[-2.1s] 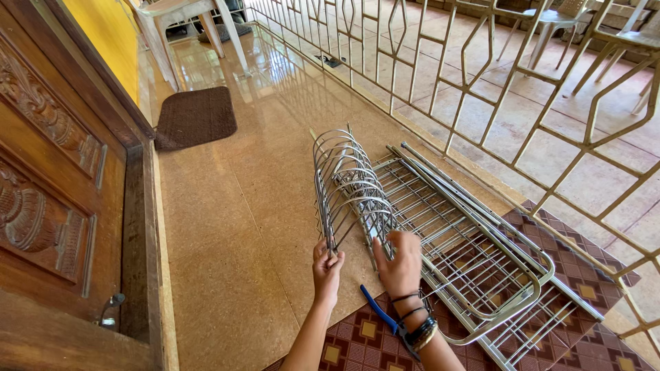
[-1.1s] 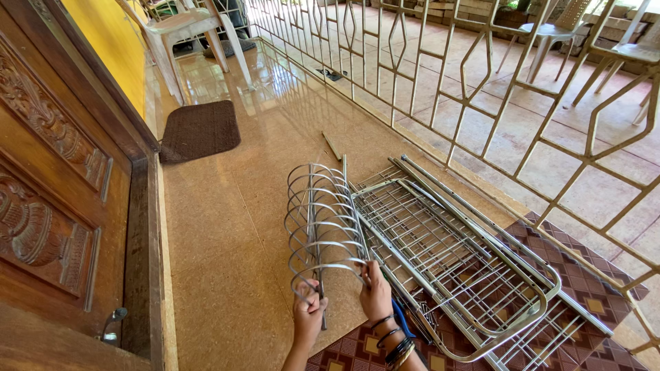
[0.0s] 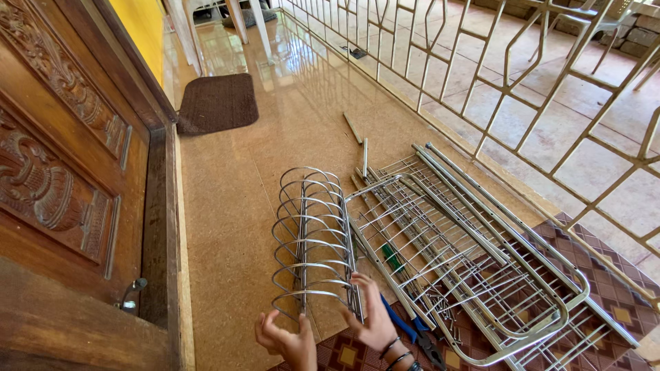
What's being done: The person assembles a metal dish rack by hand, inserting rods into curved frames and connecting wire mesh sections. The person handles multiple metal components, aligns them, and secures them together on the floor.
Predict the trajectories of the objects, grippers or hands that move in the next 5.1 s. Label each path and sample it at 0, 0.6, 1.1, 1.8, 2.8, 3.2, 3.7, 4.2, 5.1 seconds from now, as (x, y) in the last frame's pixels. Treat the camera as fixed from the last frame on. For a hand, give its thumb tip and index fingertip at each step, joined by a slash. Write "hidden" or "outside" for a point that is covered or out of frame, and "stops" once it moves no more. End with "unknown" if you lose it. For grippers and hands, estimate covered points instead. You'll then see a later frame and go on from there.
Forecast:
large hooped metal plate rack: (313, 242) (306, 247) (294, 244) (290, 247) (277, 265) (271, 274) (266, 270) (258, 279) (255, 280)
small hooped metal plate rack: (323, 242) (320, 245) (308, 230) (307, 237) (294, 262) (288, 278) (281, 287) (269, 299) (266, 295)
U-shaped metal tube frame: (423, 247) (423, 247) (419, 252) (428, 237) (455, 268) stops
small wire grid panel: (412, 258) (412, 258) (415, 263) (419, 311) stops
left hand: (300, 319)/(274, 317) (323, 271)/(329, 267) (296, 274)/(300, 263) (297, 276)/(303, 270) (245, 284)/(254, 293) (223, 290)/(232, 302) (206, 280)/(211, 287) (324, 291)/(303, 286) (312, 263)/(296, 268)
right hand: (343, 308)/(352, 281) (384, 289)/(388, 278) (372, 279)/(377, 273) (397, 260)/(400, 248) (412, 282)/(412, 267) (393, 288)/(397, 270) (346, 265)/(348, 253) (344, 267)/(344, 269) (348, 294)/(346, 285)

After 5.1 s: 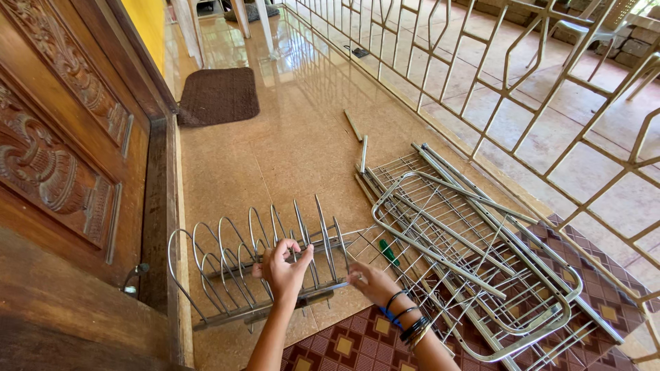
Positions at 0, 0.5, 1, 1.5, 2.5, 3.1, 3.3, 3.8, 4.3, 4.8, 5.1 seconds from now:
large hooped metal plate rack: (258, 263) (262, 253) (262, 256) (263, 254) (262, 241) (265, 227) (263, 231) (263, 244) (266, 191) (306, 164) (317, 174)
small hooped metal plate rack: (268, 278) (269, 272) (271, 273) (274, 272) (275, 273) (271, 268) (269, 271) (277, 277) (290, 270) stops
left hand: (314, 248)/(299, 253) (313, 248)/(303, 251) (321, 264)/(305, 267) (328, 299)/(320, 279) (328, 284)/(321, 271) (326, 268)/(317, 255) (329, 277)/(316, 249) (335, 217)/(317, 197) (303, 160)/(296, 164) (335, 166)/(331, 177) (341, 173)/(337, 183)
right hand: (347, 281)/(346, 273) (340, 291)/(346, 277) (343, 291)/(349, 277) (337, 298)/(340, 283) (341, 291)/(353, 272) (346, 278)/(345, 272) (346, 282)/(345, 277) (348, 290)/(349, 281) (350, 304)/(346, 295) (347, 301)/(351, 302) (350, 302)/(350, 300)

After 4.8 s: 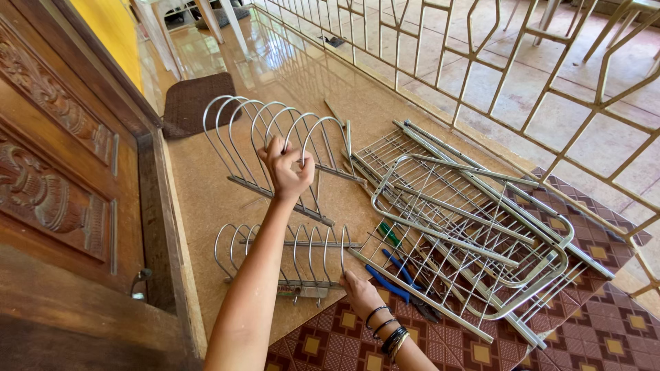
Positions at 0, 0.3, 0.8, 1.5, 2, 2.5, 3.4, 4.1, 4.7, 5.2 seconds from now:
large hooped metal plate rack: (278, 155) (292, 164) (347, 150) (352, 159) (342, 158) (342, 158) (342, 158) (340, 159) (356, 134) (350, 164)
small hooped metal plate rack: (289, 260) (285, 260) (286, 264) (281, 262) (284, 253) (282, 253) (289, 258) (304, 256) (307, 254) (262, 253)
left hand: (306, 152)/(304, 163) (315, 159)/(313, 169) (333, 158)/(333, 163) (319, 170)/(326, 162) (328, 201)/(303, 168) (298, 256)/(268, 238) (292, 272)/(272, 275) (291, 262)/(279, 248) (297, 268)/(278, 240) (245, 254)/(228, 233)
right hand: (342, 282)/(346, 282) (345, 282)/(345, 281) (347, 289)/(347, 280) (348, 289)/(345, 278) (344, 278)/(345, 275) (340, 246)/(328, 252) (357, 235)/(376, 221) (352, 203)/(370, 185) (388, 142)/(382, 154) (393, 172)/(383, 187)

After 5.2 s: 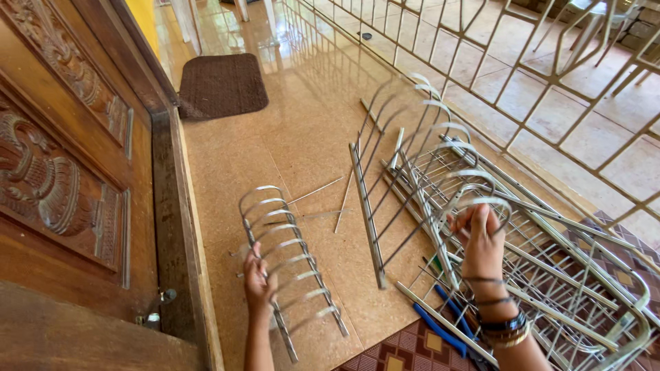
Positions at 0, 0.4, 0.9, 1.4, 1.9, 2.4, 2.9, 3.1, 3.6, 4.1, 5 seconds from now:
large hooped metal plate rack: (425, 185) (385, 214) (343, 197) (223, 179) (224, 202) (236, 198) stops
small hooped metal plate rack: (289, 268) (243, 216) (237, 201) stops
pair of thin metal rods: (312, 202) (312, 202) (312, 202) (312, 202) (312, 202) (312, 202) (295, 201) (298, 207) (326, 229) (332, 245) (349, 235)
thin metal rod: (343, 201) (343, 201) (343, 201) (343, 201) (343, 201) (343, 201) (343, 201) (343, 201) (343, 201) (352, 192) (349, 230)
left hand: (275, 270)/(257, 244) (232, 218)/(218, 204) (287, 249)/(269, 243) (309, 266)/(283, 250) (330, 274)/(315, 246) (336, 266)/(314, 236) (333, 259)/(311, 232) (334, 256)/(313, 232) (325, 257)/(308, 236) (328, 263)/(326, 253) (328, 267)/(326, 258)
right hand: (485, 205)/(466, 221) (448, 241)/(435, 251) (400, 220)/(390, 233) (269, 198)/(264, 211) (252, 226)/(262, 221) (300, 204)/(308, 184) (306, 203)/(307, 199) (310, 221)/(312, 217) (336, 253)/(342, 256) (333, 240)/(343, 222) (361, 274)/(362, 264)

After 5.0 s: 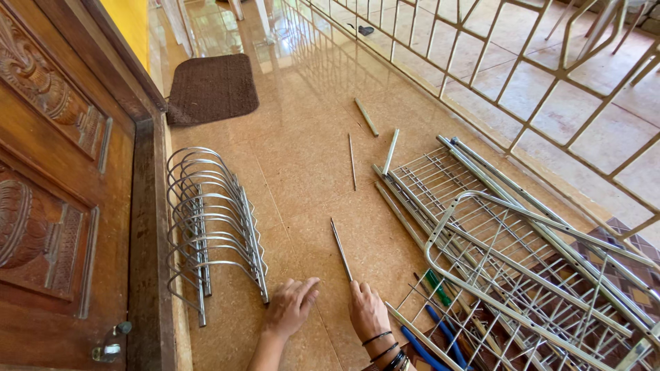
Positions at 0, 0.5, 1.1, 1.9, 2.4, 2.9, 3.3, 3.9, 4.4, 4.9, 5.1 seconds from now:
small wire grid panel: (485, 314) (485, 314) (485, 314) (485, 314) (485, 314) (485, 314) (485, 314) (485, 314) (485, 314) (502, 322) (507, 351)
pair of thin metal rods: (342, 253) (357, 283) stops
thin metal rod: (341, 248) (358, 277) stops
thin metal rod: (352, 162) (352, 162) (354, 183) (367, 218) stops
short silver metal tube: (391, 151) (391, 151) (391, 151) (366, 180) (351, 247) stops
short dull metal tube: (366, 116) (366, 116) (366, 116) (366, 116) (366, 116) (366, 116) (362, 125) (346, 236) (344, 271) (366, 290) (366, 290)
left hand: (316, 292)/(316, 280) (342, 276)/(316, 245) (338, 276)/(315, 247) (339, 275)/(316, 247) (335, 271)/(315, 247) (336, 275)/(316, 248) (337, 262)/(315, 237) (341, 264)/(319, 242) (339, 264)/(317, 242) (341, 273)/(311, 243) (339, 276)/(311, 250)
right hand: (353, 298)/(354, 287) (351, 232)/(359, 226) (348, 227)/(356, 222) (372, 202)/(378, 205) (356, 214)/(364, 211) (364, 142)/(371, 127) (364, 144)/(368, 149) (357, 271)/(356, 275) (368, 319)/(369, 315) (436, 320)/(438, 309) (444, 351)/(453, 327)

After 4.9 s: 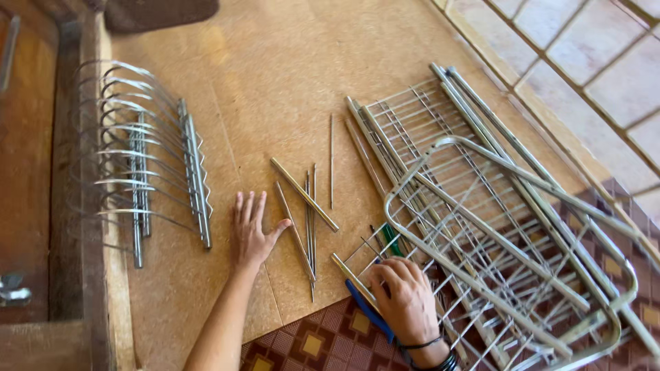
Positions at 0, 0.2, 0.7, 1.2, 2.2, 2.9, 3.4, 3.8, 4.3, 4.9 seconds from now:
U-shaped metal tube frame: (500, 227) (500, 227) (500, 227) (500, 227) (474, 225) (437, 222) (363, 238) (343, 222) (317, 176) (283, 139)
small wire grid panel: (443, 278) (439, 322) (449, 309) (441, 294) (435, 276) (456, 293) (367, 320) (335, 284) (305, 200) (270, 146)
left hand: (289, 222)/(262, 189) (286, 226)/(260, 196) (300, 251)/(299, 225) (295, 240)/(289, 214) (396, 302)/(344, 268) (407, 269)/(403, 237) (257, 285)/(289, 249) (182, 220)/(257, 207) (259, 241)/(243, 228) (255, 233)/(241, 210)
right hand: (371, 277)/(376, 266) (374, 306)/(388, 285) (372, 303)/(381, 291) (419, 289)/(456, 253) (469, 297)/(482, 303) (433, 338)/(437, 320) (507, 359)/(460, 321) (419, 308)/(403, 287) (364, 208)/(357, 204) (313, 147)/(315, 156)

